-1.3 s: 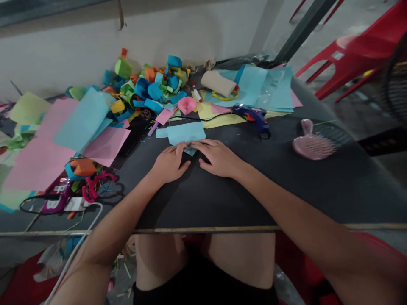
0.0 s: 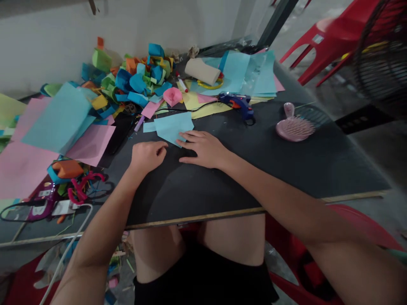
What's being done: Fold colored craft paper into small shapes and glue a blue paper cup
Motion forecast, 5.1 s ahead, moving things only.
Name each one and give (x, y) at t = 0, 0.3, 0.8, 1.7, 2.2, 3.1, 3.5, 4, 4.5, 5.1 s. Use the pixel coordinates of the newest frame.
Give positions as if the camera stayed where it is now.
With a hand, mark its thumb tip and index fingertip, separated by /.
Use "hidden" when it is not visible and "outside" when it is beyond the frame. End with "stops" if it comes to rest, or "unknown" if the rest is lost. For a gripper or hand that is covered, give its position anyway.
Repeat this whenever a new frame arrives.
light blue origami paper: (174, 128) (174, 128) (174, 129) (175, 128) (174, 128) (174, 128) (174, 127) (173, 129) (174, 131) (184, 132)
left hand: (162, 148)/(166, 146) (174, 157)/(180, 150) (166, 154)/(174, 146) (155, 147)/(162, 140) (156, 145)/(158, 134) (173, 157)/(180, 147) (173, 156)/(179, 147) (172, 156)/(180, 147) (170, 146)/(173, 142) (173, 146)/(171, 149)
right hand: (180, 159)/(176, 142) (179, 159)/(176, 142) (179, 159)/(175, 142) (179, 159)/(176, 143) (180, 158)/(176, 142) (182, 163)/(175, 140) (183, 162)/(175, 140) (192, 147)/(185, 137) (193, 141)/(185, 135) (204, 142)/(192, 145)

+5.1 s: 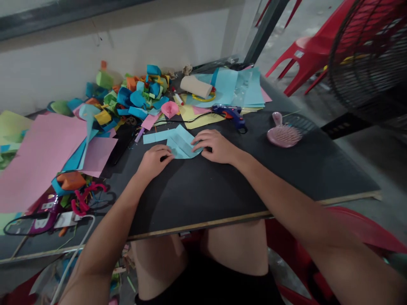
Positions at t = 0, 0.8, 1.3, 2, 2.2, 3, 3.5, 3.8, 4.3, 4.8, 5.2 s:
light blue origami paper: (182, 142) (182, 147) (182, 150) (181, 149) (182, 149) (180, 145) (179, 149) (180, 150) (176, 148) stops
left hand: (173, 156)/(171, 158) (174, 156)/(174, 152) (174, 157)/(174, 153) (173, 157)/(174, 152) (172, 157)/(174, 151) (167, 156)/(174, 151) (176, 161)/(176, 153) (176, 161)/(176, 154) (176, 162)/(183, 161) (182, 170)/(186, 166) (180, 168)/(182, 165)
right hand: (202, 150)/(191, 154) (194, 160)/(191, 156) (196, 159)/(194, 156) (192, 159)/(193, 160) (192, 165)/(190, 160) (191, 156)/(184, 151) (179, 154)/(170, 143) (179, 153)/(172, 141) (179, 152)/(173, 146) stops

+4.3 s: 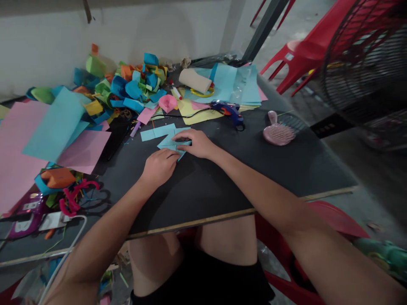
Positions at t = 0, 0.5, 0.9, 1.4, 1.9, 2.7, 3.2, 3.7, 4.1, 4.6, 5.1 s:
left hand: (174, 158)/(181, 156) (181, 166)/(184, 163) (179, 164)/(180, 161) (174, 154)/(175, 149) (173, 152)/(175, 147) (170, 151)/(170, 145) (163, 149)/(169, 146) (162, 152)/(167, 151) (159, 148)/(164, 147) (161, 147)/(162, 148) (160, 147)/(161, 145)
right hand: (177, 148)/(171, 141) (177, 147)/(172, 143) (178, 147)/(173, 143) (185, 148)/(175, 140) (187, 146)/(173, 137) (174, 149)/(171, 138) (175, 146)/(172, 143) (176, 145)/(172, 145) (176, 145)/(172, 145) (176, 145)/(173, 145) (176, 147)/(175, 148)

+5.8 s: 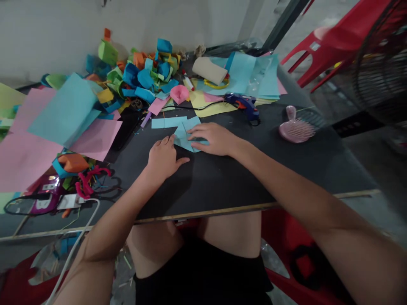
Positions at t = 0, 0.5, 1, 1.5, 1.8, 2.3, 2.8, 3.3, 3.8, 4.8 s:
left hand: (187, 158)/(175, 141) (185, 159)/(177, 146) (184, 158)/(177, 145) (187, 158)/(176, 144) (179, 142)/(177, 131) (181, 142)/(184, 141) (184, 145)/(185, 142) (183, 147)/(185, 142) (187, 157)/(187, 140) (187, 151)/(186, 141)
right hand: (191, 146)/(186, 141) (182, 151)/(179, 149) (184, 153)/(178, 149) (199, 158)/(191, 154) (197, 159)/(188, 156) (203, 153)/(198, 159) (192, 144)/(188, 142) (190, 143)/(186, 138) (190, 141)/(186, 142) (193, 137)/(211, 100)

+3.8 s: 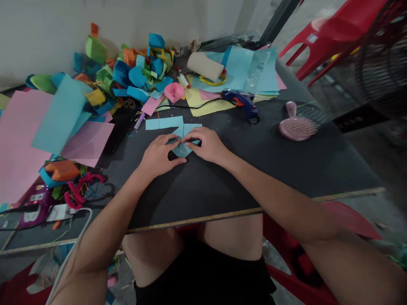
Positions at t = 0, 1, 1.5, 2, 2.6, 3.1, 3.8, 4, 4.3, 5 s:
left hand: (184, 160)/(183, 142) (183, 154)/(182, 142) (183, 153)/(182, 143) (179, 153)/(183, 142) (166, 144)/(173, 146) (164, 143)/(175, 137) (174, 151)/(178, 146) (173, 149)/(176, 149) (176, 150)/(173, 151) (179, 151)/(174, 155)
right hand: (187, 143)/(182, 144) (189, 139)/(208, 99) (186, 149)/(194, 110) (194, 145)/(187, 140) (190, 152)/(184, 154) (192, 153)/(177, 140) (196, 148)/(183, 143) (196, 147)/(184, 146) (197, 146)/(186, 149) (193, 152)/(186, 144)

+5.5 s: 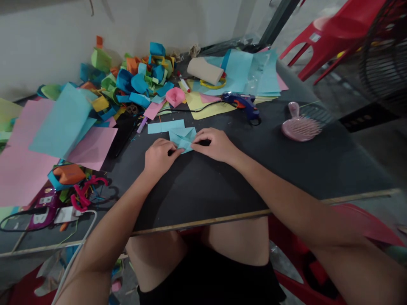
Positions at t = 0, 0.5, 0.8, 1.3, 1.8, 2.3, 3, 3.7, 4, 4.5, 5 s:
left hand: (182, 148)/(175, 155) (180, 147)/(176, 151) (180, 147)/(176, 151) (177, 150)/(185, 147) (188, 155)/(186, 147) (185, 155)/(186, 147) (182, 153)/(185, 147) (182, 153)/(185, 148) (183, 153)/(185, 147) (182, 154)/(185, 146) (187, 159)/(188, 160)
right hand: (191, 145)/(192, 148) (193, 143)/(196, 146) (194, 144)/(189, 138) (190, 143)/(187, 141) (192, 146)/(191, 141) (198, 148)/(198, 144) (199, 150)/(199, 150) (200, 150)/(201, 151) (203, 150)/(203, 153) (195, 147)/(191, 149) (195, 148)/(192, 148)

